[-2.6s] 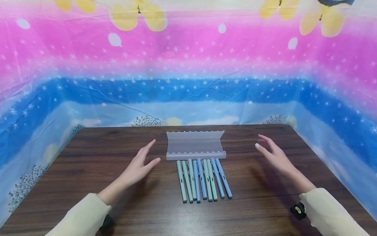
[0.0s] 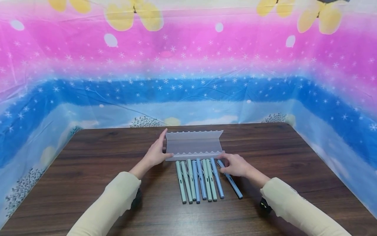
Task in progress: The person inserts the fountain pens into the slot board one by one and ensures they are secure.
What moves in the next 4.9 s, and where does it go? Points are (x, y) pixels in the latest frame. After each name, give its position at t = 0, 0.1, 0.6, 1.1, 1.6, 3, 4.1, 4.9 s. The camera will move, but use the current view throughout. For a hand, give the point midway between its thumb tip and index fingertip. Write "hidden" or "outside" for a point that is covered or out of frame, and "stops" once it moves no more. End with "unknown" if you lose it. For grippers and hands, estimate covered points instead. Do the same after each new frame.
blue fountain pen: (230, 180) (230, 180) (232, 175) (230, 164) (230, 151) (222, 131) (220, 135) (220, 136)
left hand: (168, 140) (168, 140) (167, 140) (168, 141) (168, 138) (164, 130) stops
right hand: (214, 161) (214, 162) (216, 157) (219, 145) (223, 133) (218, 116) (215, 122) (214, 123)

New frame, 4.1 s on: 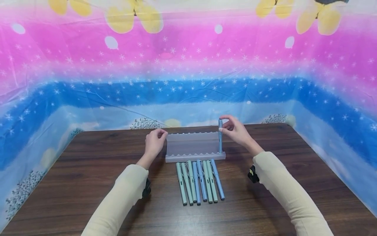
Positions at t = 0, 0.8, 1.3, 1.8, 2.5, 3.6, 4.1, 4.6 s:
blue fountain pen: (217, 180) (217, 180) (217, 180) (217, 180) (217, 180) (218, 179) (225, 179) (227, 180)
right hand: (215, 123) (214, 124) (214, 124) (217, 123) (217, 139) (209, 160) stops

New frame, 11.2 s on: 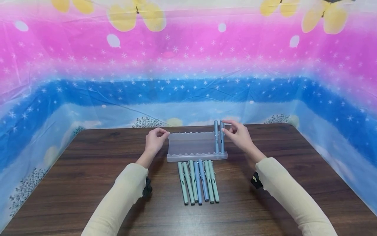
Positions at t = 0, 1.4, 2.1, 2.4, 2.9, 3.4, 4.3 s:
green fountain pen: (214, 181) (214, 181) (224, 181) (227, 181) (226, 183) (226, 183) (223, 171)
right hand: (217, 125) (208, 159) (210, 162) (211, 162) (209, 165) (209, 164) (210, 149)

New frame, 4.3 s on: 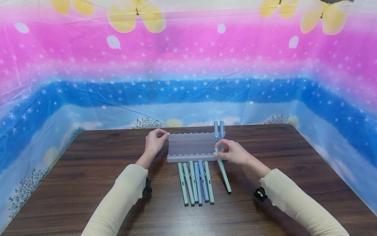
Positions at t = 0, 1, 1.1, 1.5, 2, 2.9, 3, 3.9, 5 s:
green fountain pen: (223, 171) (218, 146) (218, 144) (216, 137) (214, 134) (212, 138) stops
right hand: (210, 149) (211, 128) (211, 127) (211, 120) (210, 119) (206, 126) stops

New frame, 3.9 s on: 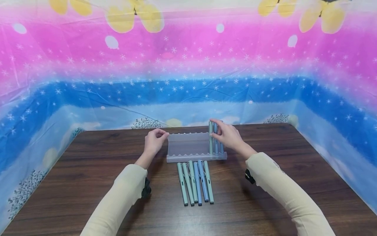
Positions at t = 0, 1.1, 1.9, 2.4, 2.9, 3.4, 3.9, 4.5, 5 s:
green fountain pen: (209, 182) (209, 182) (209, 182) (209, 182) (209, 182) (209, 183) (214, 185) (218, 185) (217, 179)
right hand: (206, 126) (205, 126) (203, 133) (202, 145) (203, 155) (201, 161) (202, 165) (203, 166) (203, 159)

